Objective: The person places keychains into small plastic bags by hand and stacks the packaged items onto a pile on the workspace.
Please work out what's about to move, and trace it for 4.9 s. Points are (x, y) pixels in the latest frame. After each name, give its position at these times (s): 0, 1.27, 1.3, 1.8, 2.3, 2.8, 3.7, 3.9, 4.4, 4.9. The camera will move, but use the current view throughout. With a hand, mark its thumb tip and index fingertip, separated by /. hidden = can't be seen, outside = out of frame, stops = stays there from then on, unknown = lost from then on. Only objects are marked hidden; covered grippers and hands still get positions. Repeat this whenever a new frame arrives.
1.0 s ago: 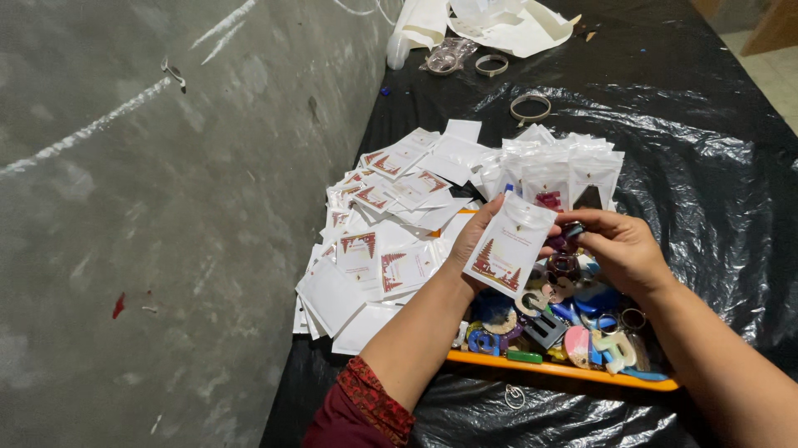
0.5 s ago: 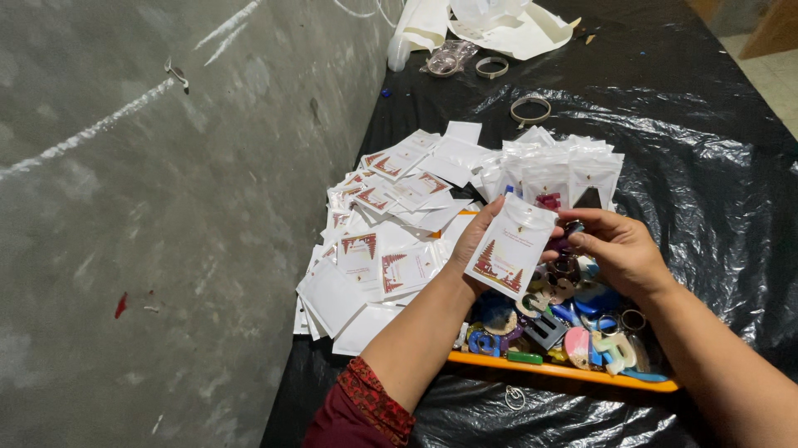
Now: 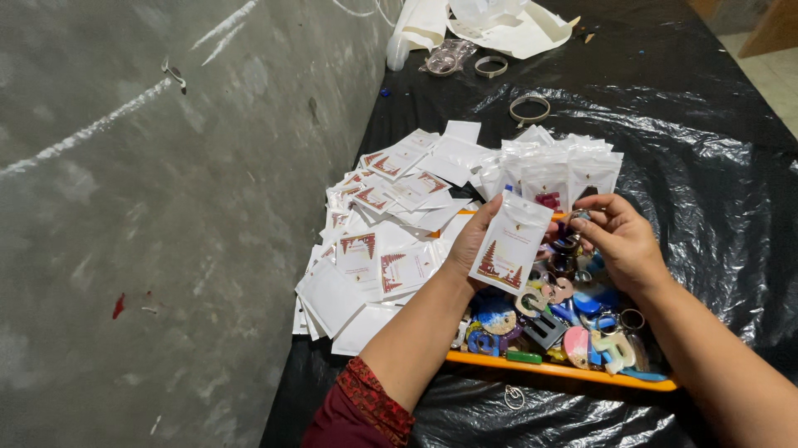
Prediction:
small zip bag with printed card: (511, 244) (516, 242) (516, 242) (517, 243) (522, 245) (523, 246) (537, 267) (536, 269) (534, 265) (552, 252)
purple and blue letter keychain: (572, 227) (567, 228) (567, 228) (569, 224) (570, 224) (596, 202) (563, 241) (560, 252) (543, 267) (556, 261)
left hand: (503, 194)/(547, 209) (507, 196)/(552, 208) (508, 196)/(553, 209) (513, 201)/(549, 208) (524, 209)/(546, 212) (518, 208)/(540, 206) (540, 241)/(558, 228) (543, 243)/(558, 229) (541, 235)/(556, 233) (554, 267)/(564, 245)
right hand: (575, 224)/(578, 206) (574, 218)/(569, 224) (573, 218)/(569, 226) (580, 217)/(574, 223) (574, 221)/(561, 213) (604, 206)/(600, 189) (575, 240)/(567, 223) (575, 248)/(566, 241) (559, 262)/(562, 256) (573, 240)/(581, 236)

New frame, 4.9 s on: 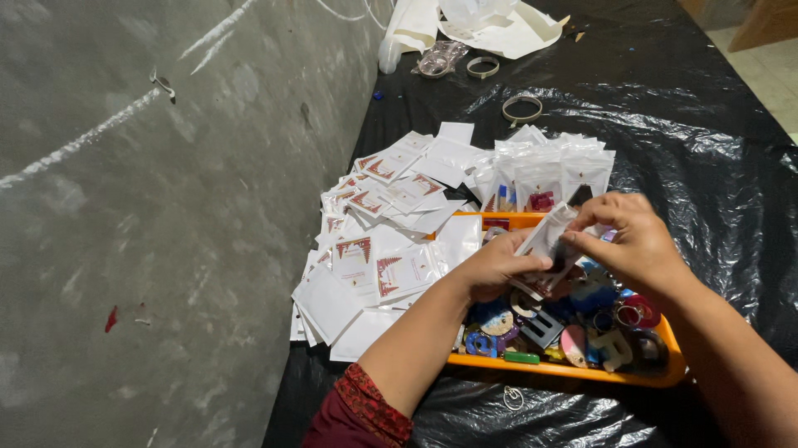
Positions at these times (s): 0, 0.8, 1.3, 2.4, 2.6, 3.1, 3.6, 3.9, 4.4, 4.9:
small zip bag with printed card: (549, 251) (551, 253) (549, 254) (546, 256) (546, 255) (553, 253) (548, 264) (546, 257) (594, 185) (607, 193)
purple and blue letter keychain: (552, 260) (554, 264) (547, 262) (542, 263) (542, 263) (549, 266) (546, 275) (543, 269) (584, 197) (603, 202)
left hand: (550, 267)/(561, 244) (551, 267)/(562, 252) (553, 277)/(571, 248) (544, 257)/(559, 240) (546, 257)/(561, 239) (545, 266)/(558, 242) (546, 236)/(548, 228) (533, 221)/(537, 232) (488, 205)/(507, 203) (499, 214)/(515, 213)
right hand: (569, 239)/(577, 235) (571, 268)/(557, 246) (570, 257)/(560, 251) (562, 258)/(558, 239) (564, 243)/(557, 236) (573, 229)/(574, 226) (549, 240)/(545, 234) (564, 233)/(555, 230) (604, 209)/(599, 195) (615, 200)/(610, 193)

